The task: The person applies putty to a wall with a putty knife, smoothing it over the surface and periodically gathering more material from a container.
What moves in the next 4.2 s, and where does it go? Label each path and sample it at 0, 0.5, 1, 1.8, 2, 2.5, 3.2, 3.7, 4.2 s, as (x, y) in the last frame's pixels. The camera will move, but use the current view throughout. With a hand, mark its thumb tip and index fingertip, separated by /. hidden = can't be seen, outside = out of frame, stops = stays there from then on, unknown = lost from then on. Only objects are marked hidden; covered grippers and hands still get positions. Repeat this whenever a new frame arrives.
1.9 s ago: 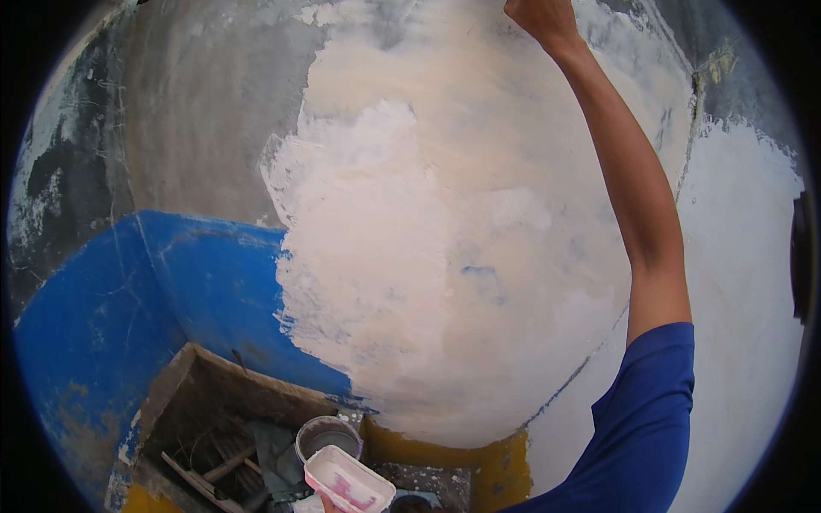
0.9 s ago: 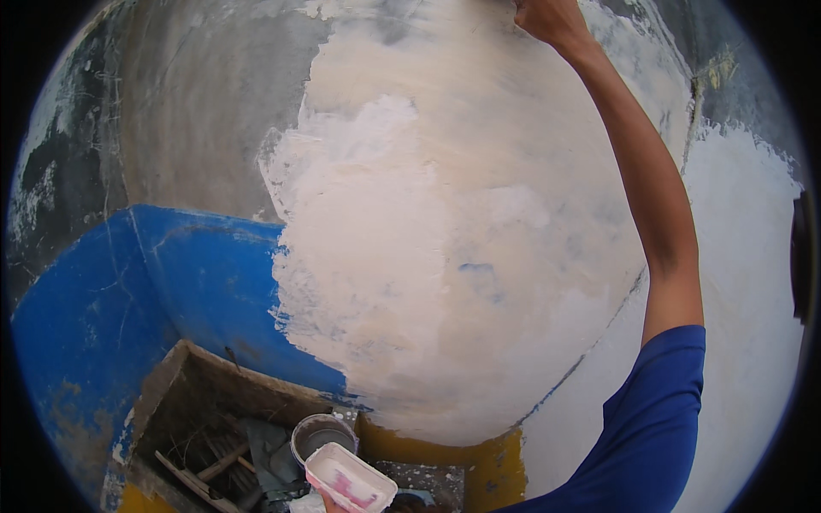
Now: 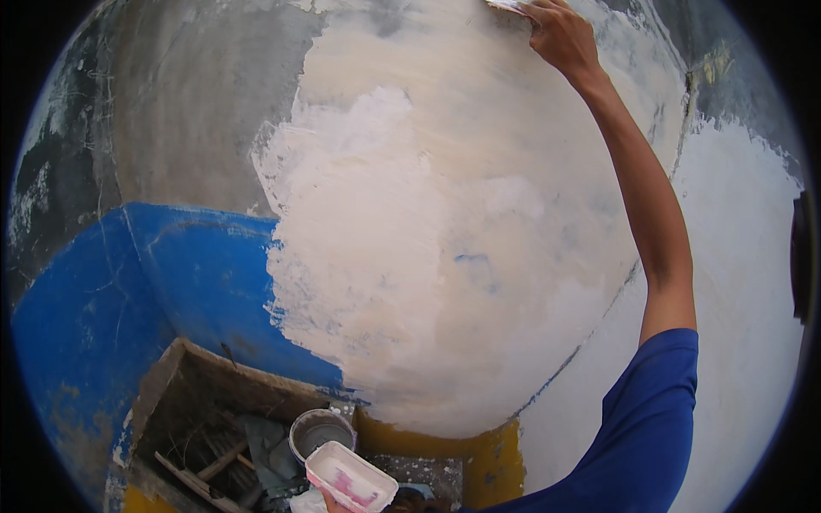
pink putty knife: (508, 5) (492, 42) (463, 48) (540, 20) (570, 24) (515, 12) hidden hidden (585, 16)
left hand: (324, 483)/(329, 469) (323, 484)/(332, 470) (323, 488)/(337, 474) (326, 482)/(342, 466) (327, 479)/(343, 463) (331, 477)/(348, 462) (329, 478)/(347, 462) (323, 487)/(340, 470) unknown
right hand: (540, 21)/(526, 10) (528, 52)/(513, 39) (506, 57)/(490, 43) (562, 31)/(555, 24) (584, 33)/(576, 25) (541, 25)/(533, 20) (559, 13)/(558, 7) outside (586, 17)/(585, 15)

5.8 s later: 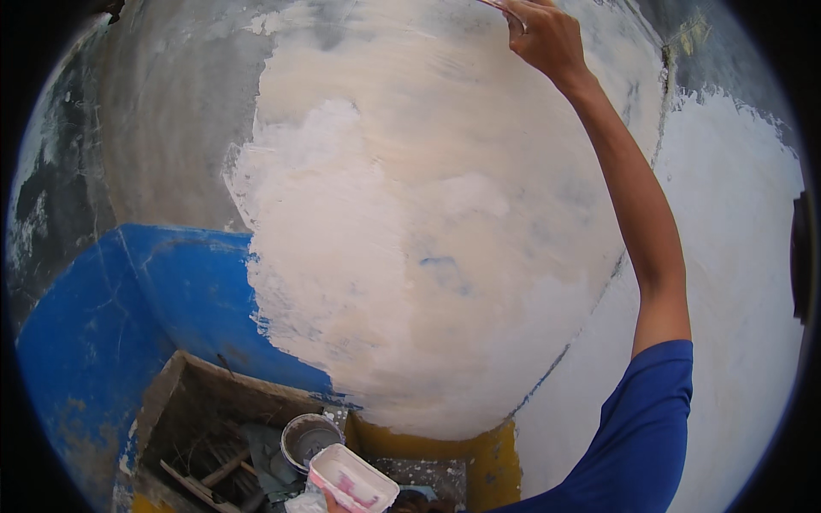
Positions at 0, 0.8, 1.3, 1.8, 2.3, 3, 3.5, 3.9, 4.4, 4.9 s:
pink putty knife: (500, 6) (524, 19) (563, 45) (521, 26) (498, 22) (429, 5) (347, 28) (333, 48) outside (311, 15)
right hand: (530, 12)/(521, 6) (546, 34)/(534, 23) (586, 61)/(581, 49) (553, 43)/(546, 35) (525, 42)/(512, 30) (464, 16)/(448, 5) (387, 24)/(368, 18) (371, 44)/(347, 40) outside (321, 20)/(313, 18)

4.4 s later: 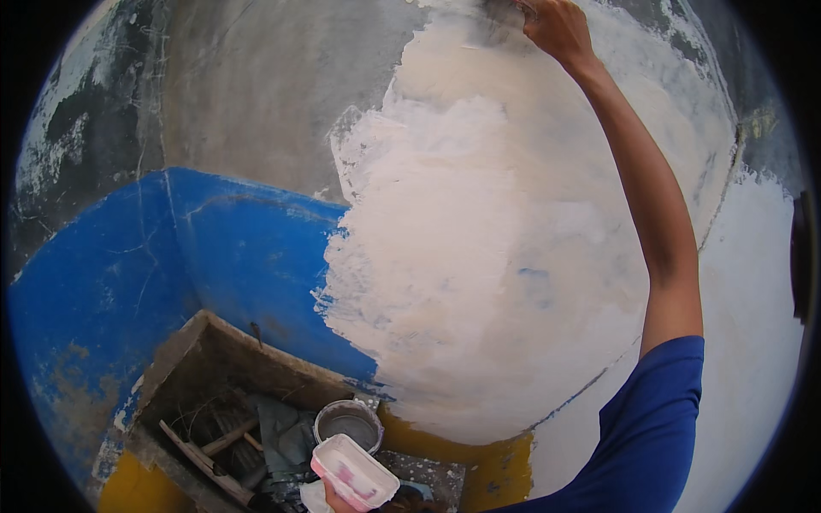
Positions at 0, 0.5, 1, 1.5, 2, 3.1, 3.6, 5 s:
pink putty knife: (518, 4) (473, 6) (478, 60) (460, 84) (480, 15) (460, 51) (457, 22) (498, 20)
right hand: (530, 11)/outside (483, 15)/(473, 10) (513, 81)/(498, 65) (481, 115)/(469, 96) (503, 32)/(488, 25) (499, 58)/(484, 44) (493, 38)/(476, 22) (526, 47)/(510, 31)

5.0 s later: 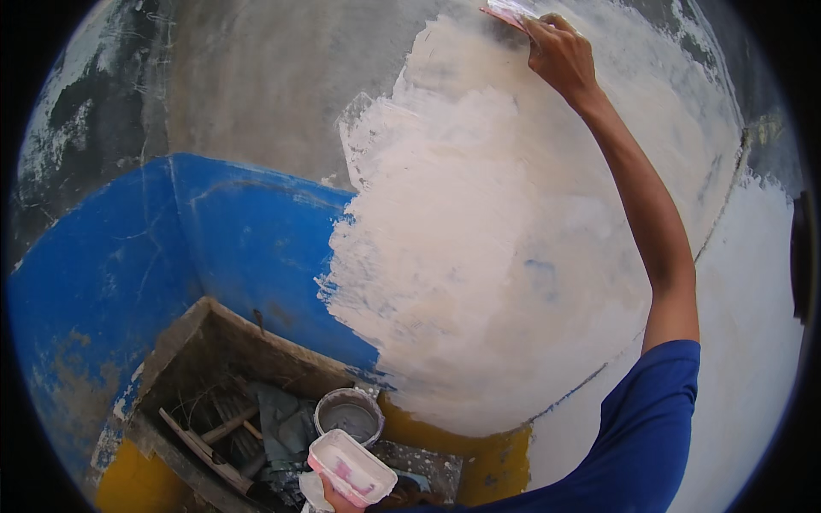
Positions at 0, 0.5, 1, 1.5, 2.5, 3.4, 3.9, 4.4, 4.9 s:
pink putty knife: (509, 12) (491, 17) (469, 20) (446, 24) (411, 79) (511, 17) (610, 2) outside outside
right hand: (536, 40)/(521, 23) (519, 52)/(498, 31) outside (474, 55)/(451, 40) (451, 88)/(432, 78) (532, 47)/(516, 27) (601, 5)/outside (513, 11)/outside outside

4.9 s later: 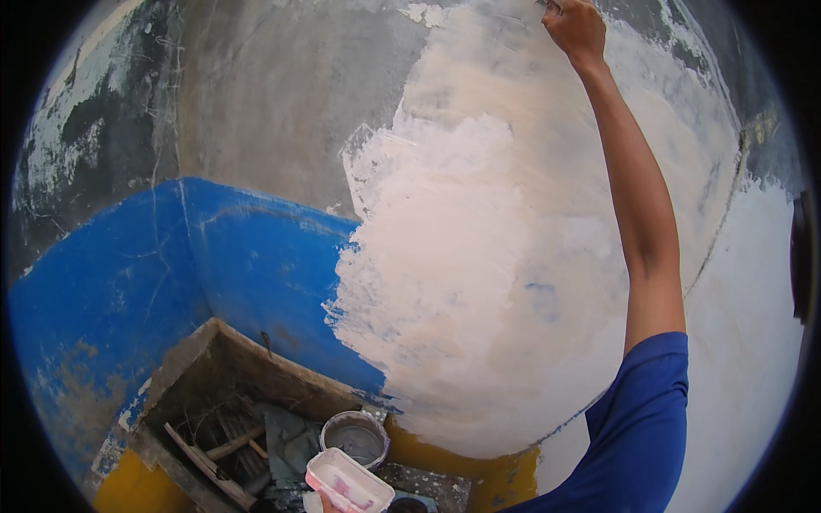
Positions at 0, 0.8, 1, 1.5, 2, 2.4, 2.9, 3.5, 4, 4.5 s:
pink putty knife: (550, 4) (478, 11) hidden hidden hidden (495, 20) (530, 24) (628, 33) (562, 31) (632, 38)
left hand: (320, 489)/(338, 474) (318, 490)/(336, 473) (320, 488)/(339, 473) (328, 485)/(338, 470) (324, 486)/(341, 471) (324, 485)/(342, 471) (330, 482)/(343, 468) (336, 482)/(350, 469) unknown
right hand: (551, 4)/outside (509, 20)/(491, 9) outside outside outside (520, 27)/(508, 20) (555, 36)/(543, 23) (624, 32)/(619, 26) (575, 46)/(564, 34) (628, 38)/(623, 27)

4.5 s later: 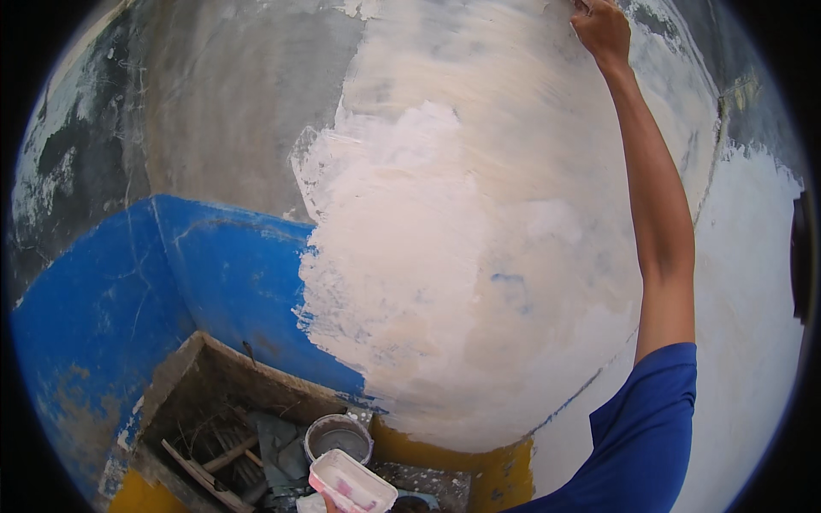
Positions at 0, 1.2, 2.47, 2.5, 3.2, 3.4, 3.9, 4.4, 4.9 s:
pink putty knife: (581, 5) outside (481, 8) (492, 8) (490, 10) (438, 53) (412, 48) (406, 25) (574, 0)
right hand: (576, 6)/outside outside (489, 16)/(471, 5) (490, 12)/(473, 1) (512, 26)/(499, 13) (479, 63)/(460, 48) (458, 51)/(431, 42) (442, 28)/(428, 21) (581, 11)/outside

